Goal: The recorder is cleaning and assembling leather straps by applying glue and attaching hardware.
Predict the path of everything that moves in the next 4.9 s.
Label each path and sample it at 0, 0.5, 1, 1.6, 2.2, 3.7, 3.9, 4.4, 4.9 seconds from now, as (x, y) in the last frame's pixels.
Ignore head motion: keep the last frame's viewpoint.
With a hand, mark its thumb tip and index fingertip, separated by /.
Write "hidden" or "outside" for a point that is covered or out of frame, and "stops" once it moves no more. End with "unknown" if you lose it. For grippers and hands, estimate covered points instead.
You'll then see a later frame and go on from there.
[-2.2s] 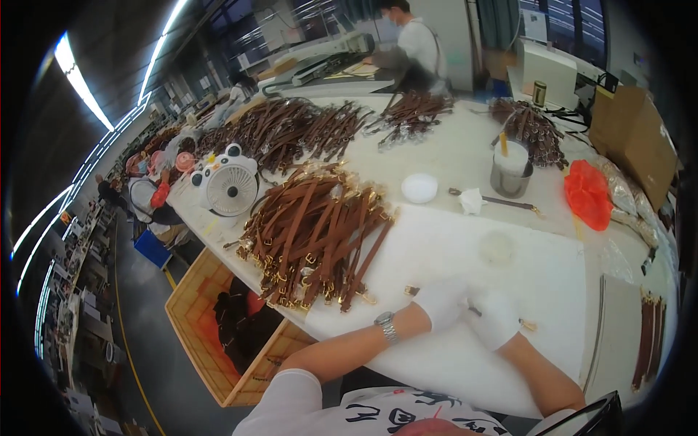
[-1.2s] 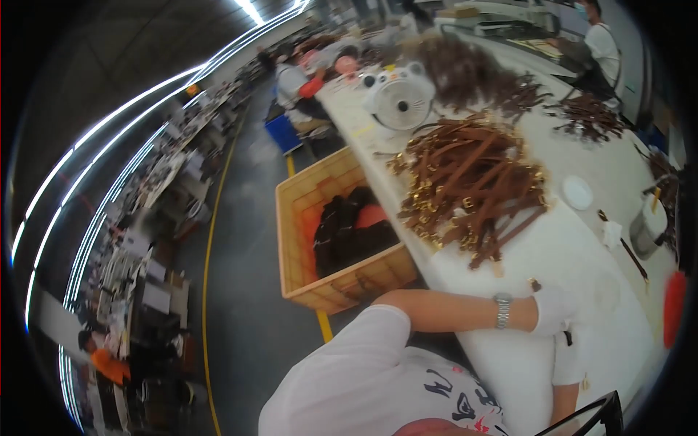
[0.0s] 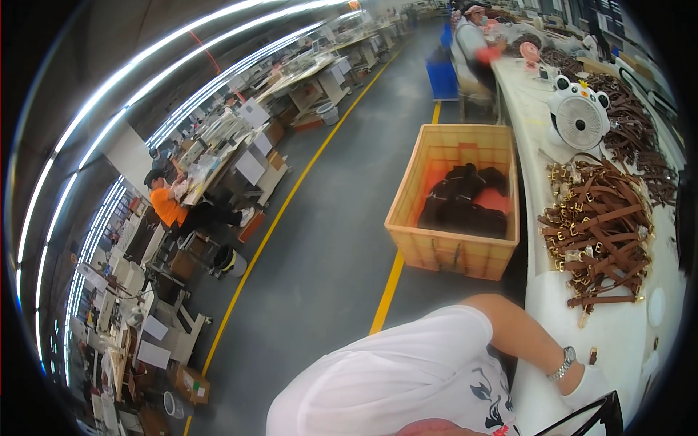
brown leather strap with gold buckle and clasp: hidden (576, 423) (572, 412) stops
right hand: (567, 394)/(572, 392) (572, 417)/(572, 422) (570, 408)/(569, 415) (569, 410)/(571, 414) (574, 403)/(576, 407) (575, 404)/(574, 410) (575, 403)/(573, 411) stops

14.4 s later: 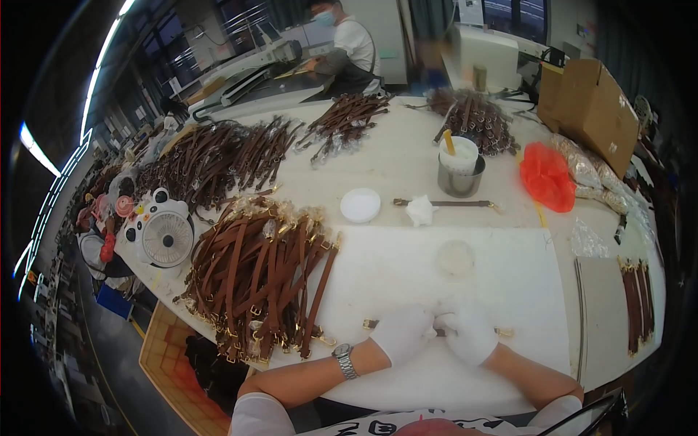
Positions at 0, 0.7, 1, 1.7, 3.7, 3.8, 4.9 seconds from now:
left hand: (430, 332)/(427, 326) (430, 332)/(429, 324) (430, 332)/(430, 322) (427, 331)/(428, 324) (427, 334)/(429, 322) (427, 334)/(429, 322) (430, 327)/(438, 304)

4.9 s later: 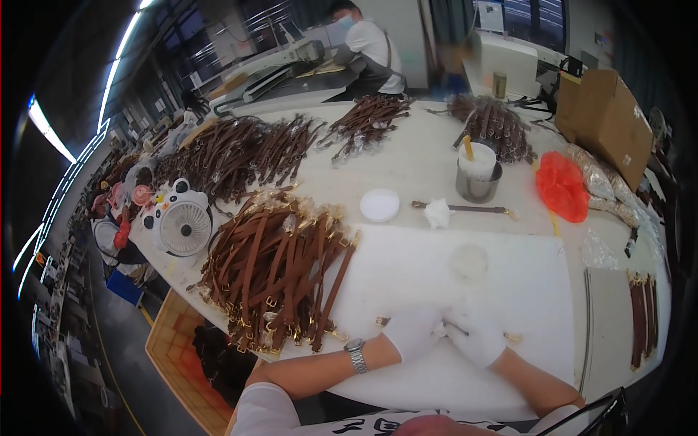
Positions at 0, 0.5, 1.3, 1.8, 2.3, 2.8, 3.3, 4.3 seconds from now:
left hand: (440, 330)/(450, 307) (438, 329)/(444, 311) (441, 329)/(448, 309) (439, 330)/(447, 310) (439, 330)/(442, 316) (439, 333)/(441, 324) stops

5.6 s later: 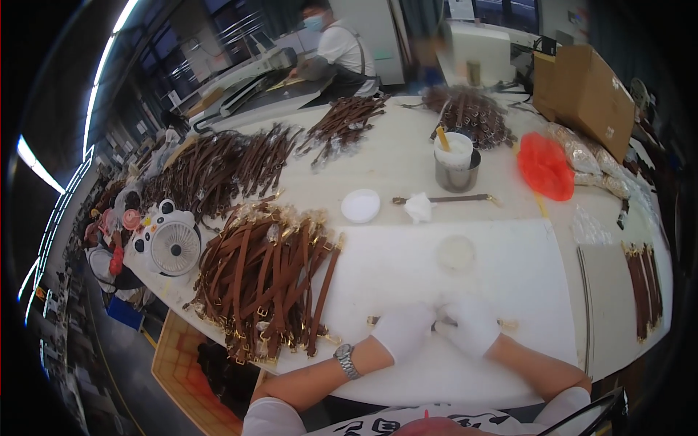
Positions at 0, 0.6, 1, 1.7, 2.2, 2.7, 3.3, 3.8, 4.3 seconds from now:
small white wiping cloth: (430, 326) (382, 308) (349, 293) (395, 319) (398, 326) (419, 318) (426, 321) (426, 323) hidden
left hand: (425, 328)/(428, 322) (418, 330)/(422, 325) (354, 295)/(356, 290) (397, 316)/(395, 316) (395, 326)/(398, 321) (422, 319)/(426, 311) (428, 319)/(429, 314) (428, 320)/(429, 317) (408, 317)/(405, 313)

